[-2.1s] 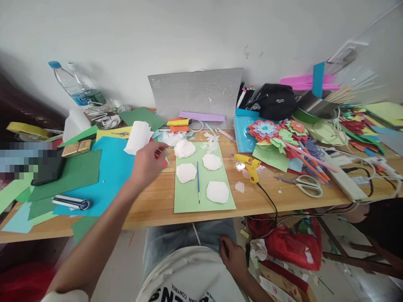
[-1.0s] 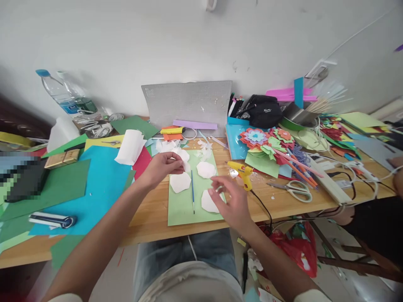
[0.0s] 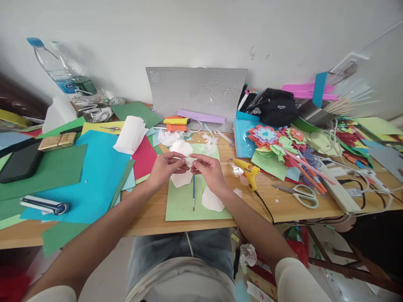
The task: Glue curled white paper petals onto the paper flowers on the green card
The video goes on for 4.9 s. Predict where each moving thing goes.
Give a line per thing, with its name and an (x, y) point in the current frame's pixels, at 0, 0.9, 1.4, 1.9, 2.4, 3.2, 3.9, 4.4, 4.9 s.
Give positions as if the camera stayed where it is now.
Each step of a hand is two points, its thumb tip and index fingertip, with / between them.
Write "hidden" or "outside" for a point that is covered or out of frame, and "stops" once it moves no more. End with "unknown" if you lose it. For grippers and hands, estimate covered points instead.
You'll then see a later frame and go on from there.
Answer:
small white paper petal: (190, 162) (189, 165) (189, 166) (190, 165) (191, 164) (192, 183) (193, 170) stops
left hand: (189, 160)/(186, 159) (188, 163)/(185, 160) (189, 164)/(188, 166) (191, 165)/(191, 163) (190, 166)/(192, 161) (178, 159)/(182, 158) (194, 171)/(194, 170) (193, 168)/(192, 171) (193, 166)/(195, 167)
right hand: (193, 162)/(190, 156) (190, 163)/(191, 167) (191, 166)/(189, 168) (195, 166)/(188, 166) (193, 163)/(192, 164) (194, 179)/(195, 177) (195, 169)/(194, 173) (193, 169)/(191, 171) (197, 169)/(189, 167)

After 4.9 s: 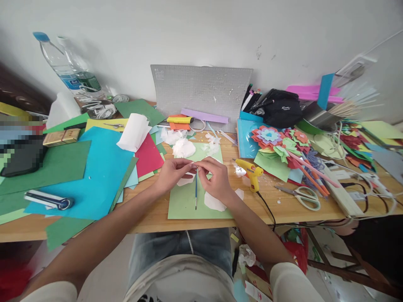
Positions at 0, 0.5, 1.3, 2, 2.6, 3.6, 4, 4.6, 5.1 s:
yellow hot glue gun: (252, 170) (252, 170) (252, 170) (252, 170) (251, 162) (205, 150) (203, 157) stops
small white paper petal: (196, 167) (196, 168) (197, 166) (186, 159) (181, 158) (184, 163) (178, 159) stops
left hand: (197, 165)/(198, 166) (200, 168)/(199, 171) (198, 166)/(195, 169) (188, 158)/(184, 160) (183, 159)/(181, 161) (183, 164)/(183, 166) (178, 159)/(177, 163) stops
right hand: (200, 168)/(192, 166) (197, 166)/(196, 168) (197, 163)/(198, 166) (257, 183)/(261, 180) (242, 167)/(244, 166) (202, 158)/(204, 160) (201, 163)/(202, 164) stops

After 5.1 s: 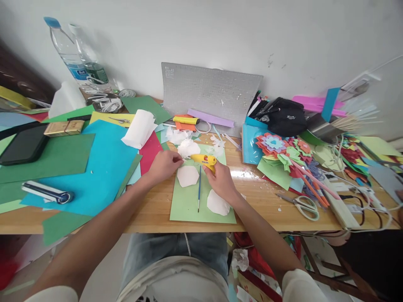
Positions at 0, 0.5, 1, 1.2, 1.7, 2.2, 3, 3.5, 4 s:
light green card with white paper flowers: (202, 183) (202, 183) (202, 183) (204, 181) (196, 188) stops
yellow hot glue gun: (207, 159) (213, 152) (226, 149) (221, 148) (231, 165) (249, 187) (239, 173) stops
thin blue paintbrush: (200, 187) (200, 187) (200, 187) (200, 187) (190, 189) (190, 177) (173, 173) stops
small white paper petal: (185, 159) (184, 159) hidden hidden hidden hidden (208, 173) stops
left hand: (183, 161)/(182, 164) (184, 159)/(184, 162) (196, 185)/(196, 185) (191, 206)/(192, 208) (173, 203)/(179, 192) (174, 174)/(176, 167) (206, 173)/(205, 175) stops
right hand: (205, 166)/(205, 167) (210, 158)/(211, 163) (222, 153)/(216, 159) (219, 153)/(213, 157) (229, 170)/(220, 169) (243, 191)/(235, 186) (236, 178)/(236, 177) stops

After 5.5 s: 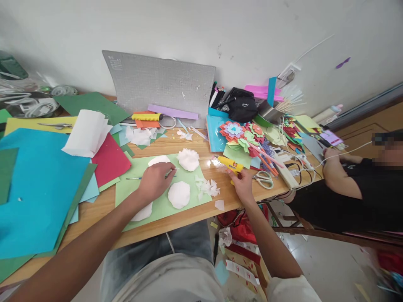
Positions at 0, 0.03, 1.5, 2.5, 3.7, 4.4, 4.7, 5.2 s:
thin blue paintbrush: (136, 178) (136, 178) hidden (210, 165) (196, 152) (191, 149) (191, 146) (194, 147)
small white paper petal: (176, 169) (176, 169) (141, 138) (187, 156) stops
left hand: (174, 170)/(175, 171) (174, 169)/(175, 170) (138, 137)/(137, 139) (184, 155)/(182, 158) (171, 182)/(169, 184) (166, 185)/(165, 191) stops
right hand: (228, 170)/(229, 168) (228, 170)/(228, 168) (150, 177)/(147, 179) (213, 170)/(210, 168) (198, 153)/(196, 153) (194, 147)/(192, 147) (194, 145)/(192, 145) (198, 145)/(194, 145)

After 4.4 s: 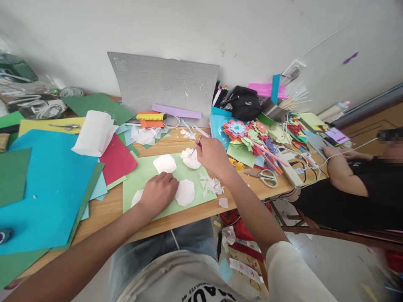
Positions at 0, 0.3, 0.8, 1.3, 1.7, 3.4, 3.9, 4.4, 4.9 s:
thin blue paintbrush: (195, 148) (196, 145) (199, 145) (200, 145) (201, 147) (166, 178) (168, 196) stops
left hand: (172, 183)/(171, 189) (173, 183)/(171, 189) (172, 183)/(171, 189) (172, 183)/(171, 189) (187, 164)/(186, 163) (156, 142)/(159, 144) (193, 136)/(195, 134) (192, 136)/(194, 135) (194, 140)/(192, 141)
right hand: (198, 145)/(196, 145) (198, 143)/(196, 144) (202, 143)/(198, 143) (203, 142)/(202, 147) (202, 145)/(202, 148) (173, 197)/(165, 190) (165, 201)/(166, 184) (165, 199)/(166, 186) (197, 179)/(194, 173)

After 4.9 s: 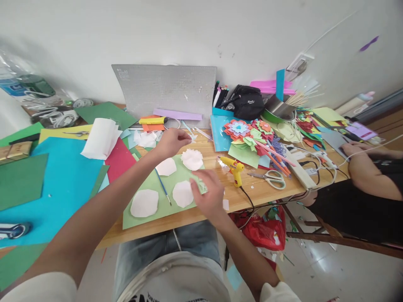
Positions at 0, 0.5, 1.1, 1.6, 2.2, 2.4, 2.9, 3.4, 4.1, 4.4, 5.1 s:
small white paper petal: (192, 138) (178, 173) (181, 179) (177, 174) (176, 171) (176, 170) (173, 167) (168, 162) (180, 169) (187, 169) (189, 170)
left hand: (191, 142)/(190, 142) (180, 173)/(179, 171) (182, 180)/(181, 172) (180, 177)/(177, 178) (180, 177)/(178, 174) (177, 173)/(176, 172) (177, 169)/(173, 170) (170, 162)/(167, 165) (181, 170)/(178, 171) (192, 170)/(187, 171) (187, 168)/(185, 170)
right hand: (192, 180)/(189, 174) (177, 173)/(179, 170) (182, 178)/(182, 178) (178, 176)/(178, 172) (181, 170)/(179, 171) (180, 168)/(178, 170) (240, 182)/(239, 177) (231, 171)/(233, 175) (224, 171)/(221, 167) (230, 165)/(231, 161) (223, 170)/(228, 169)

